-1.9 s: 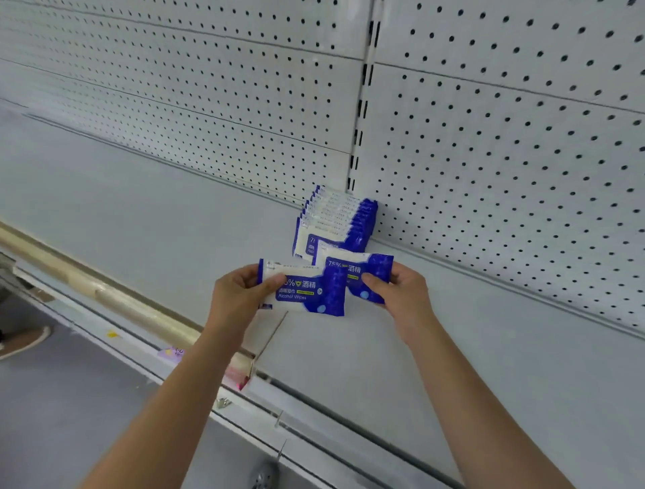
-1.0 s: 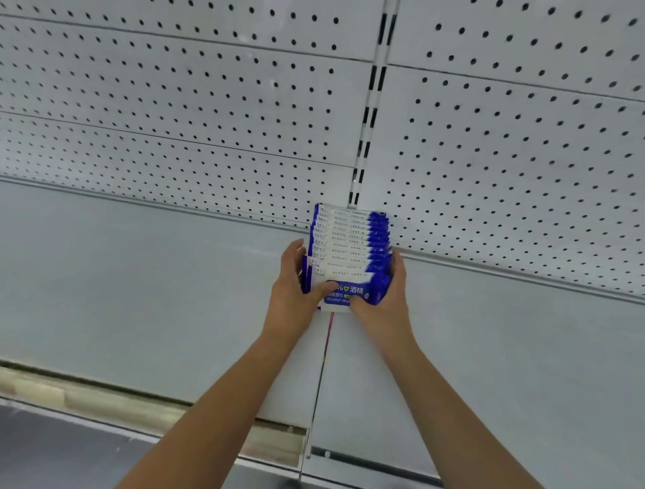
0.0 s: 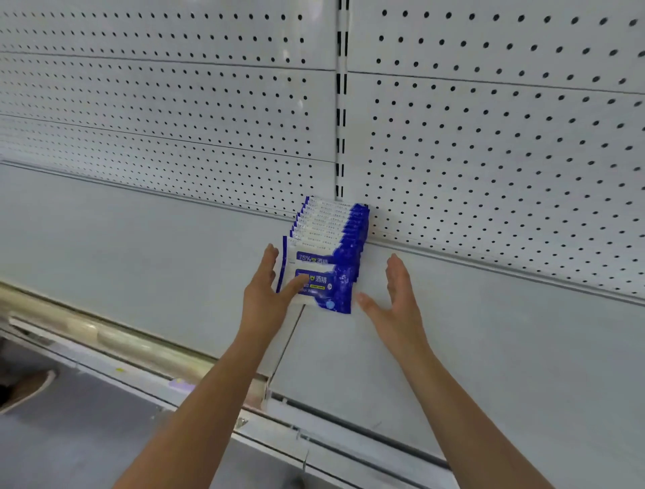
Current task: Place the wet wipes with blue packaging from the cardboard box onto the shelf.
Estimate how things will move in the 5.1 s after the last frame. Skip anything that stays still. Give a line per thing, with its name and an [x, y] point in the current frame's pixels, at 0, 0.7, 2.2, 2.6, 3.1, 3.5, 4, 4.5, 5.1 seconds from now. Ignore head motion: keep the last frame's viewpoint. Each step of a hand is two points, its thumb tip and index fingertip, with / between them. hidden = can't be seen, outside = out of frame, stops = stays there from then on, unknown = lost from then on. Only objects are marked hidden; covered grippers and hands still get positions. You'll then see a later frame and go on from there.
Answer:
blue wet wipes pack: hidden hidden outside outside outside outside outside outside [294, 384]
blue wet wipes pack: hidden hidden hidden outside outside outside outside outside [373, 332]
left hand: [305, 275]/[272, 245] outside/[449, 434] outside outside outside outside outside outside [272, 378]/[265, 369]
right hand: [356, 295]/[391, 255] outside unknown

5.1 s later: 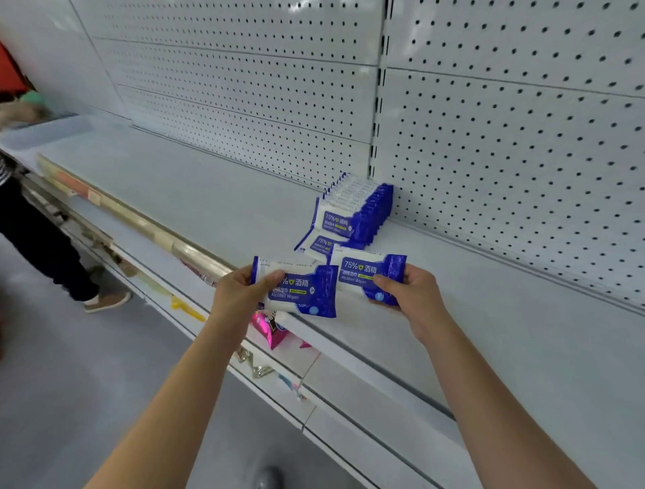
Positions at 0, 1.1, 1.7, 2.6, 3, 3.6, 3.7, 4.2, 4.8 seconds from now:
blue wet wipes pack: [295, 287] [294, 229] [318, 227] [337, 234] [335, 231] stops
blue wet wipes pack: [367, 273] [336, 250] [344, 223] [343, 223] [342, 220] [342, 221] [341, 221] hidden hidden
left hand: [280, 272]/[277, 270] [286, 212]/[288, 212] [310, 216]/[311, 206] [332, 230]/[331, 194] [329, 231]/[334, 190] [330, 227]/[320, 193] [328, 228]/[314, 194] [312, 219]/[300, 192] [309, 300]/[311, 259]
right hand: [373, 278]/[377, 268] [333, 246]/[356, 239] [338, 226]/[367, 213] [338, 235]/[368, 209] [332, 231]/[368, 205] [337, 229]/[368, 207] [337, 231]/[370, 211] [347, 240]/[384, 221] [352, 334]/[399, 307]

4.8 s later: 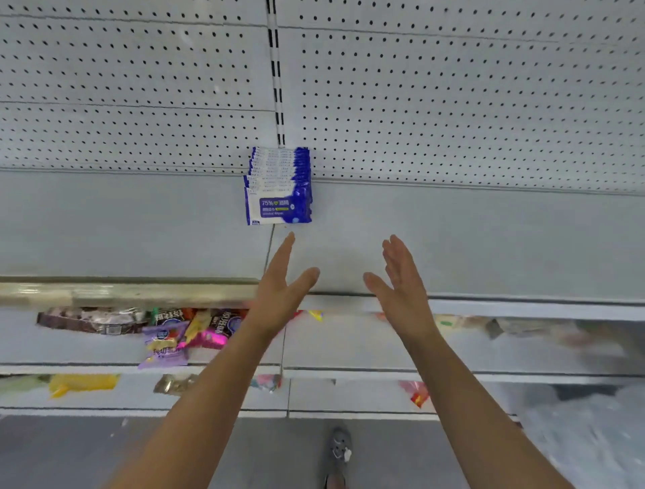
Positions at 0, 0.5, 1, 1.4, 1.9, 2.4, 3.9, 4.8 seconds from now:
blue wet wipes pack: hidden outside outside outside outside outside [407, 340] [268, 223]
blue wet wipes pack: hidden outside outside outside outside outside [462, 277] [294, 212]
left hand: [315, 266]/[292, 231] [603, 427]/[567, 360] outside outside outside outside [399, 347]/[380, 341] [250, 216]/[247, 212]
right hand: [366, 276]/[390, 237] outside outside outside outside outside [497, 278]/[492, 263] [301, 212]/[305, 198]

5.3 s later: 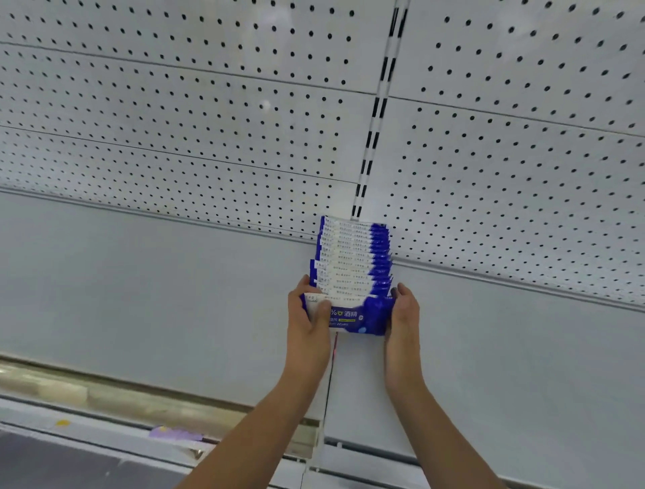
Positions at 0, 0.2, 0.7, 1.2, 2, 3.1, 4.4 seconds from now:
left hand: [325, 303]/[313, 284] [338, 318]/[310, 271] [334, 305]/[327, 265] [343, 316]/[304, 275] [392, 449]/[361, 375] outside outside
right hand: [389, 295]/[393, 283] [341, 322]/[384, 273] [346, 309]/[382, 266] [355, 320]/[394, 276] [461, 445]/[500, 386] unknown

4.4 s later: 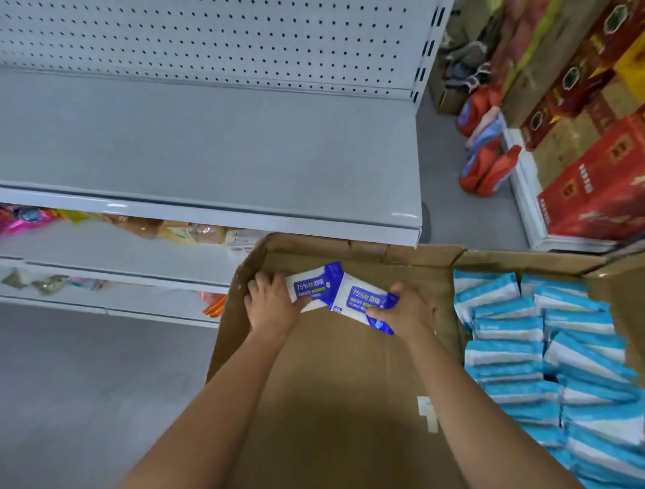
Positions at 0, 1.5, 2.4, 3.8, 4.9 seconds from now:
blue wet wipes pack: [314, 286] outside outside outside outside
blue wet wipes pack: [364, 301] outside outside outside hidden
left hand: [309, 296]/[282, 276] outside outside outside outside
right hand: [364, 311]/[387, 299] outside outside outside outside/[33, 377]

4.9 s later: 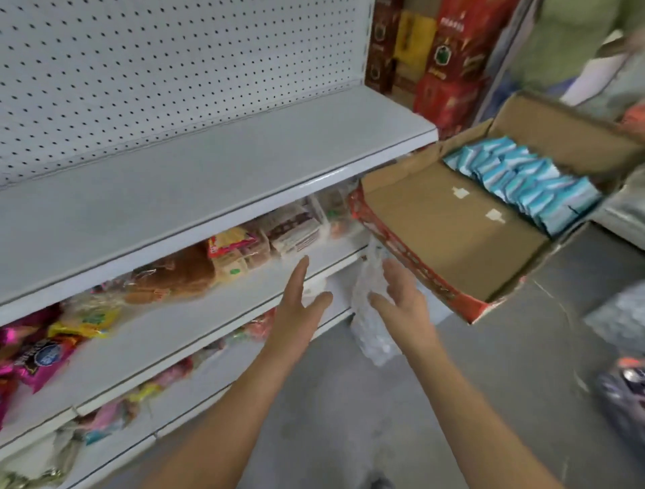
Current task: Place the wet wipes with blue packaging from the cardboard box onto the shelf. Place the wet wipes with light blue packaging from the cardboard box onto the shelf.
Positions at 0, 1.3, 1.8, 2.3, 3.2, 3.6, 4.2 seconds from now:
light blue wet wipes pack: hidden [553, 197] [554, 199] [539, 187] [290, 333] [165, 283] [27, 226]
light blue wet wipes pack: hidden [577, 179] [584, 192] [551, 166] [326, 233] [218, 209] [97, 171]
left hand: [332, 291]/[311, 252] [548, 207]/[538, 202] [555, 220]/[538, 213] [526, 189]/[514, 196] [268, 348]/[260, 346] [139, 293]/[135, 293] [1, 229]/[6, 231]
right hand: [370, 294]/[384, 257] [577, 189]/[566, 179] [589, 186]/[583, 178] [551, 156]/[543, 153] [339, 240]/[329, 220] [220, 195]/[216, 200] [113, 178]/[111, 165]

